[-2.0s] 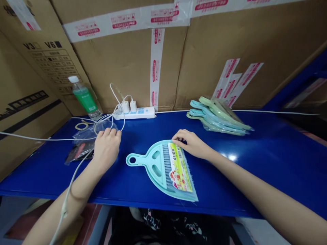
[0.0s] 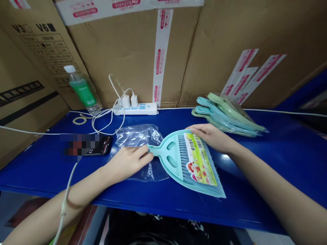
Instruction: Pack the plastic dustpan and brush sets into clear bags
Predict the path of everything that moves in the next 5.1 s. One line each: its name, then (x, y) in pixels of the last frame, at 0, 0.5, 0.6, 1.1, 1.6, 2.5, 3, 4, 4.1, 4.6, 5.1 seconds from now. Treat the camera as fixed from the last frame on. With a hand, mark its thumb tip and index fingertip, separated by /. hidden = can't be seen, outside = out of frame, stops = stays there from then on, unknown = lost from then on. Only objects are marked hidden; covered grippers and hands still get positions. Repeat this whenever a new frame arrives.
light blue dustpan and brush set with label: (184, 158) (179, 160) (176, 160) (181, 154) (173, 161) (165, 159) (164, 158) (161, 157) (161, 157) (158, 157) (152, 154)
clear plastic bag: (141, 151) (145, 157) (148, 158) (148, 157) (155, 163) (159, 163) stops
left hand: (145, 154)/(148, 156) (153, 158)/(157, 159) (154, 159)/(159, 160) (128, 142)/(131, 146) (137, 146)/(136, 150) (128, 143)/(127, 149) (126, 141)/(125, 147) (124, 139)/(123, 144) (124, 139)/(122, 143) (122, 138)/(121, 142) (117, 137)/(117, 138)
right hand: (186, 131)/(182, 137) (185, 131)/(178, 137) (184, 132)/(178, 138) (187, 130)/(183, 137) (181, 134)/(177, 140) (175, 147)/(173, 136) (176, 140)/(179, 135) (174, 145)/(168, 142) (175, 142)/(168, 142) (174, 144)/(168, 143) (179, 145)/(176, 140)

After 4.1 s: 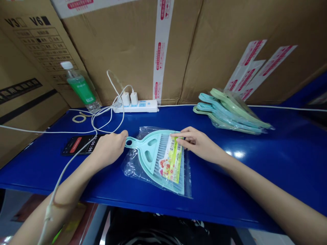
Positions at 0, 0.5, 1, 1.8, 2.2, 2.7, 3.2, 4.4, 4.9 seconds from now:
light blue dustpan and brush set with label: (161, 156) (158, 155) (152, 153) (154, 149) (161, 141) (165, 139) stops
clear plastic bag: (158, 162) (157, 162) (158, 161) (163, 159) (165, 153) (168, 149) stops
left hand: (124, 138)/(122, 142) (122, 137)/(121, 141) (116, 135)/(116, 136) (152, 177)/(160, 180) (143, 158)/(149, 167) (136, 147)/(142, 151) (137, 148)/(144, 149) (145, 179)/(151, 169) (142, 162)/(142, 168)
right hand: (175, 141)/(168, 140) (175, 143)/(169, 142) (180, 143)/(176, 138) (186, 137)/(177, 135) (194, 145)/(190, 145) (188, 154)/(186, 141) (187, 151)/(183, 143) (190, 152)/(184, 150) (186, 150)/(186, 155)

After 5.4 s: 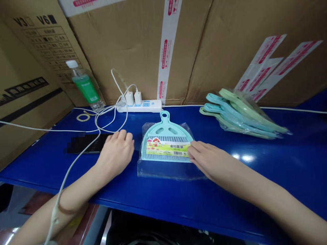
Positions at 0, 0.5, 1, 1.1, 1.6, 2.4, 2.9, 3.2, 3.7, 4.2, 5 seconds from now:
light blue dustpan and brush set with label: (167, 140) (167, 141) (168, 142) (169, 142) (168, 142) (168, 142) (171, 147) stops
left hand: (131, 140)/(128, 145) (122, 142)/(123, 143) (143, 168)/(151, 169) (146, 169)/(147, 171) (147, 164)/(146, 170) (150, 157)/(148, 162) (150, 157)/(148, 163) (149, 154)/(148, 159) (144, 151)/(151, 145) (145, 155)/(156, 156) (148, 155)/(163, 154)
right hand: (193, 154)/(190, 160) (188, 155)/(189, 162) (191, 156)/(188, 162) (193, 156)/(186, 161) (183, 157)/(183, 163) (185, 169)/(185, 169) (190, 156)/(189, 165) (191, 157)/(184, 158) (194, 157)/(183, 152) (196, 158)/(181, 155) (184, 157)/(173, 156)

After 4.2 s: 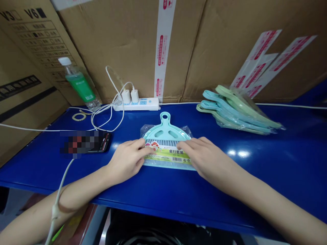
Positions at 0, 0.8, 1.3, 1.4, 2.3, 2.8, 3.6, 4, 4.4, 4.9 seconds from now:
left hand: (141, 153)/(153, 154) (145, 153)/(160, 152) (131, 147)/(146, 153) (130, 147)/(144, 154) (137, 149)/(140, 153) (140, 148)/(141, 148) (141, 152)/(142, 151) (140, 149)/(142, 149) (141, 152)/(142, 152) (149, 170)/(158, 169)
right hand: (193, 155)/(178, 152) (181, 154)/(170, 154) (198, 155)/(185, 160) (201, 155)/(188, 161) (193, 151)/(190, 154) (194, 151)/(188, 149) (197, 150)/(191, 147) (194, 148)/(191, 146) (193, 149)/(189, 144) (193, 134)/(186, 127)

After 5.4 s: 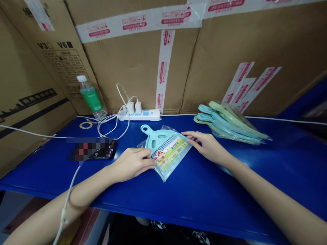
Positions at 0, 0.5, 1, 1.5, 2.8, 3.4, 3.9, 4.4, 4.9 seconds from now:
light blue dustpan and brush set with label: (163, 146) (153, 141) (148, 133) (148, 131) (150, 131) (150, 131) (150, 131) (149, 130) (147, 131)
clear plastic bag: (165, 150) (155, 143) (150, 136) (150, 134) (153, 134) (153, 134) (153, 134) (152, 134) (148, 134)
left hand: (156, 165)/(154, 164) (151, 157)/(145, 159) (144, 148)/(141, 151) (142, 148)/(145, 146) (146, 155)/(148, 156) (147, 156)/(149, 156) (149, 160)/(153, 160) (143, 148)/(145, 146) (139, 148)/(155, 143)
right hand: (187, 139)/(179, 135) (187, 142)/(177, 137) (187, 145)/(178, 142) (187, 146)/(178, 145) (188, 149)/(198, 155) (190, 150)/(198, 153) (188, 151)/(195, 159) (170, 148)/(164, 138) (154, 149)/(148, 136)

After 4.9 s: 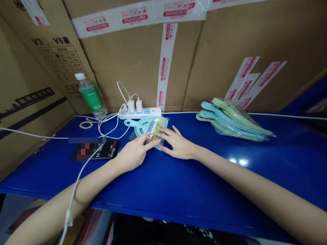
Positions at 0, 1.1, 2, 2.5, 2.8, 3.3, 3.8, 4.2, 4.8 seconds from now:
left hand: (142, 147)/(158, 142) (144, 151)/(157, 147) (147, 159)/(159, 155) (155, 153)/(158, 154) (157, 153)/(157, 152) (156, 152)/(155, 154) (150, 149)/(155, 150) (152, 146)/(154, 145) (159, 160)/(163, 161)
right hand: (158, 148)/(151, 135) (151, 133)/(154, 116) (161, 125)/(162, 120) (161, 124)/(163, 122) (161, 123)/(162, 123) (161, 123)/(161, 122) (164, 117)/(162, 120) (172, 121)/(168, 120) (191, 148)/(202, 156)

